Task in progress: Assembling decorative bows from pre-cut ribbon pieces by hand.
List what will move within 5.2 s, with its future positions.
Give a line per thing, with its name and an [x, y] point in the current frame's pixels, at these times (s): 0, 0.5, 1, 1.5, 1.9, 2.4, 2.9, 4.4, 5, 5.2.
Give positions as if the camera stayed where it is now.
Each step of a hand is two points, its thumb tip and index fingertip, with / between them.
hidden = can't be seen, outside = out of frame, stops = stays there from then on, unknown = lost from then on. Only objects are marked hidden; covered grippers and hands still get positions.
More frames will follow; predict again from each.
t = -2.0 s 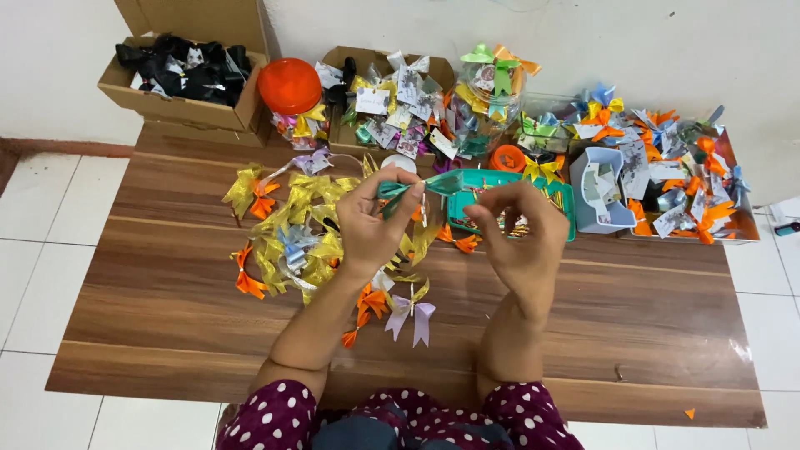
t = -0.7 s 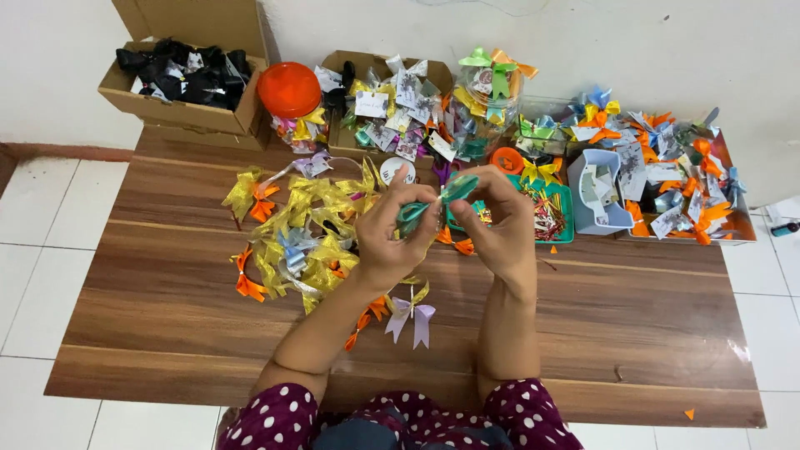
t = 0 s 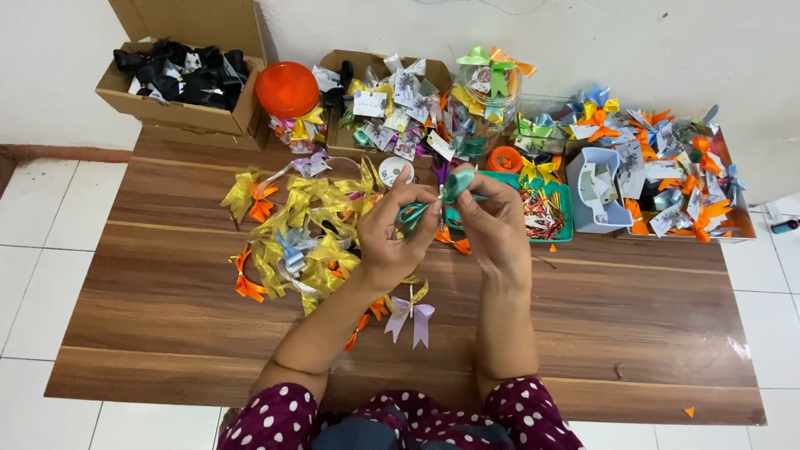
teal ribbon bow with twist tie: [440, 199] [436, 198] [422, 184] [434, 192] [449, 207] [456, 217] [453, 213] [457, 225] [459, 220] [466, 216]
left hand: [438, 202]/[434, 199] [432, 198]/[428, 196] [421, 185]/[416, 182] [437, 193]/[430, 193] [451, 209]/[450, 200] [453, 222]/[457, 211] [446, 214]/[450, 208] [449, 231]/[459, 228] [447, 229]/[457, 222] [447, 218]/[464, 211]
right hand: [458, 192]/[452, 194] [455, 211]/[464, 200] [431, 204]/[430, 207] [451, 203]/[430, 223] [464, 194]/[446, 214] [460, 202]/[451, 225] [459, 194]/[458, 210] [465, 211]/[460, 216] [473, 214]/[466, 198] [467, 216]/[470, 207]

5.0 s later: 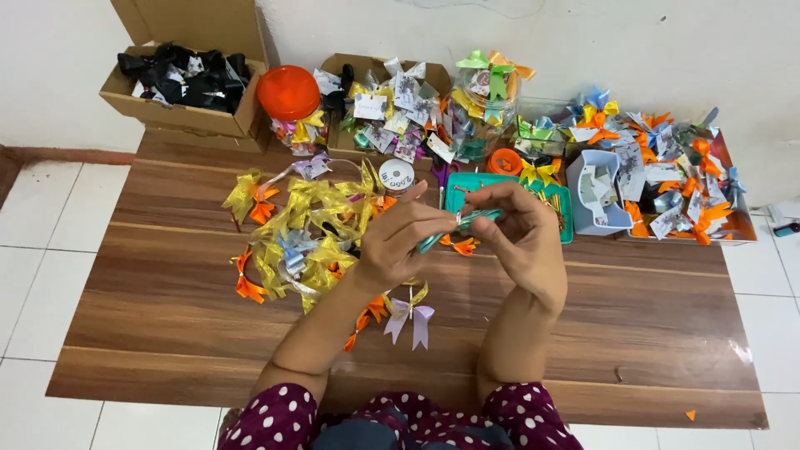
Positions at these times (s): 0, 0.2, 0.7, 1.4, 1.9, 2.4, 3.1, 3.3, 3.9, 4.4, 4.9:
teal ribbon bow with twist tie: [459, 221] [465, 217] [449, 217] [433, 207] [440, 214] [438, 211] [445, 210] [454, 218] [439, 203] [435, 205] [447, 208]
left hand: [447, 230]/[457, 223] [447, 219]/[463, 212] [448, 217]/[449, 209] [425, 204]/[430, 202] [436, 218]/[438, 212] [434, 213]/[437, 207] [440, 213]/[444, 207] [453, 225]/[455, 216] [442, 214]/[436, 205] [435, 206]/[429, 203] [452, 215]/[448, 209]
right hand: [472, 216]/[465, 199] [466, 217]/[469, 208] [455, 231]/[474, 193] [436, 226]/[442, 220] [466, 207]/[472, 208] [448, 234]/[453, 191] [465, 213]/[466, 218] [473, 215]/[468, 227] [459, 210]/[467, 201] [449, 217]/[451, 210] [452, 199]/[459, 202]

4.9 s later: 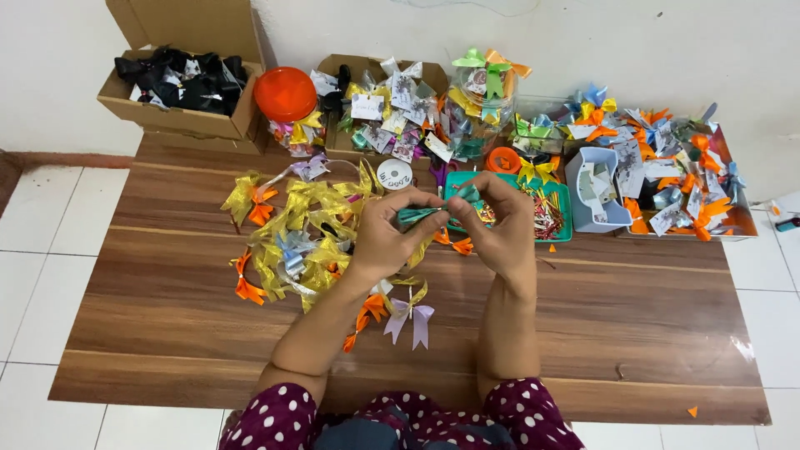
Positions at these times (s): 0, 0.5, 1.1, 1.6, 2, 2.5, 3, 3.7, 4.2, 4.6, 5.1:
teal ribbon bow with twist tie: [444, 207] [434, 199] [429, 201] [441, 219] [429, 200] [425, 193] [445, 214] stops
left hand: [448, 215]/[444, 209] [433, 208]/[431, 201] [427, 199]/[430, 197] [436, 219]/[441, 217] [426, 203]/[428, 197] [424, 198]/[420, 188] [446, 219]/[441, 211] [441, 225]/[439, 209] [445, 218]/[444, 206] [446, 216]/[441, 213] [441, 220]/[436, 216]
right hand: [448, 199]/[455, 201] [432, 214]/[430, 223] [432, 212]/[430, 229] [455, 204]/[452, 200] [462, 220]/[481, 176] [407, 226]/[412, 231] [442, 219]/[440, 190] [449, 212]/[450, 204] [454, 206]/[452, 200] stops

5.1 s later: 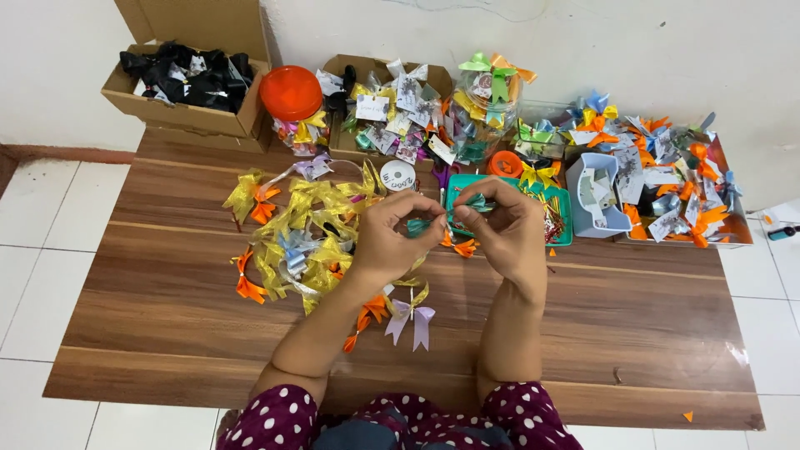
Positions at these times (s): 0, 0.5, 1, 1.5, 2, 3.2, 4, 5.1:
teal ribbon bow with twist tie: [449, 216] [453, 203] [442, 199] [441, 199] [429, 200] [448, 220] [445, 209] [449, 211]
left hand: [446, 220]/[441, 216] [446, 207]/[443, 199] [434, 202]/[434, 201] [438, 204]/[437, 196] [427, 194]/[428, 197] [441, 226]/[442, 215] [442, 217]/[441, 209] [449, 218]/[450, 206]
right hand: [457, 205]/[456, 203] [470, 197]/[469, 193] [452, 198]/[457, 178] [460, 196]/[443, 218] [430, 208]/[429, 231] [465, 211]/[458, 216] [463, 198]/[448, 211] [453, 213]/[452, 205]

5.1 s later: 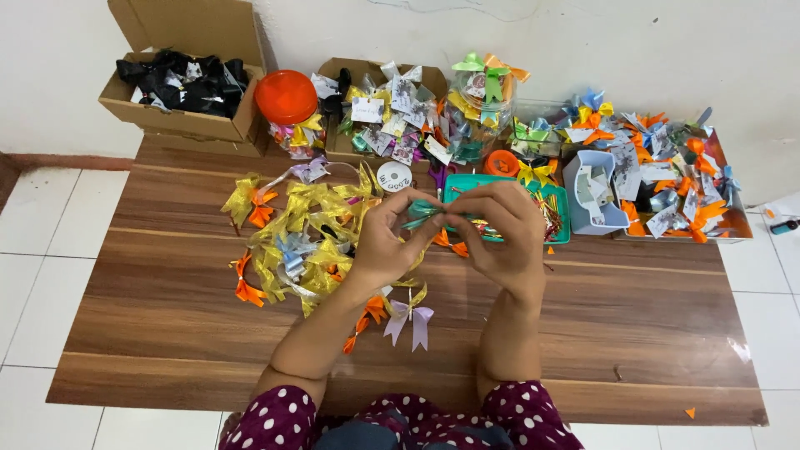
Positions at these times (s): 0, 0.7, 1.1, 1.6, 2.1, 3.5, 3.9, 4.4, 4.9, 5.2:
left hand: [445, 218]/[445, 207] [443, 221]/[448, 215] [440, 214]/[443, 212] [448, 223]/[444, 206] [438, 211]/[436, 207] [431, 206]/[429, 201] [445, 217]/[444, 209] [441, 210]/[440, 203] [447, 213]/[442, 204] [435, 203]/[427, 206]
right hand: [448, 214]/[447, 205] [454, 212]/[449, 213] [450, 219]/[446, 207] [452, 219]/[477, 181] [443, 223]/[479, 157] [442, 217]/[449, 211] [454, 214]/[460, 202] [455, 203]/[457, 204] [447, 193]/[446, 191] [437, 209]/[446, 199]

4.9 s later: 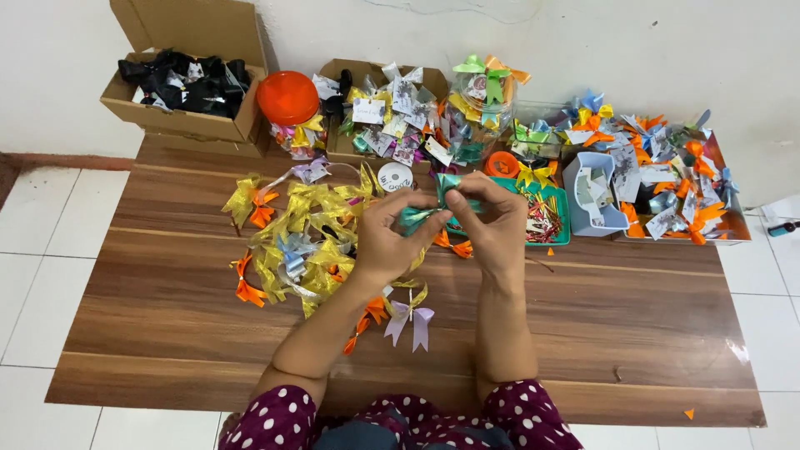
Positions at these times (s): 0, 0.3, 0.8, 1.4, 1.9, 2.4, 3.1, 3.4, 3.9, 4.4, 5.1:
teal ribbon bow with twist tie: [442, 207] [432, 202] [424, 197] [413, 191] [423, 200] [444, 204] [440, 205] [438, 205] [444, 205] stops
left hand: [447, 213]/[442, 205] [434, 204]/[427, 207] [422, 197]/[418, 197] [414, 191]/[404, 189] [428, 200]/[419, 198] [440, 225]/[431, 181] [437, 209]/[433, 205] [436, 204]/[432, 203] [450, 211]/[441, 192] [439, 210]/[436, 207] [432, 208]/[433, 209]
right hand: [446, 194]/[445, 191] [437, 210]/[446, 199] [444, 214]/[436, 192] [413, 229]/[417, 216] [434, 245]/[452, 174] [457, 198]/[461, 196] [437, 215]/[457, 165] [431, 216]/[463, 159] [450, 208]/[453, 197] [441, 214]/[447, 196] [444, 209]/[462, 167]

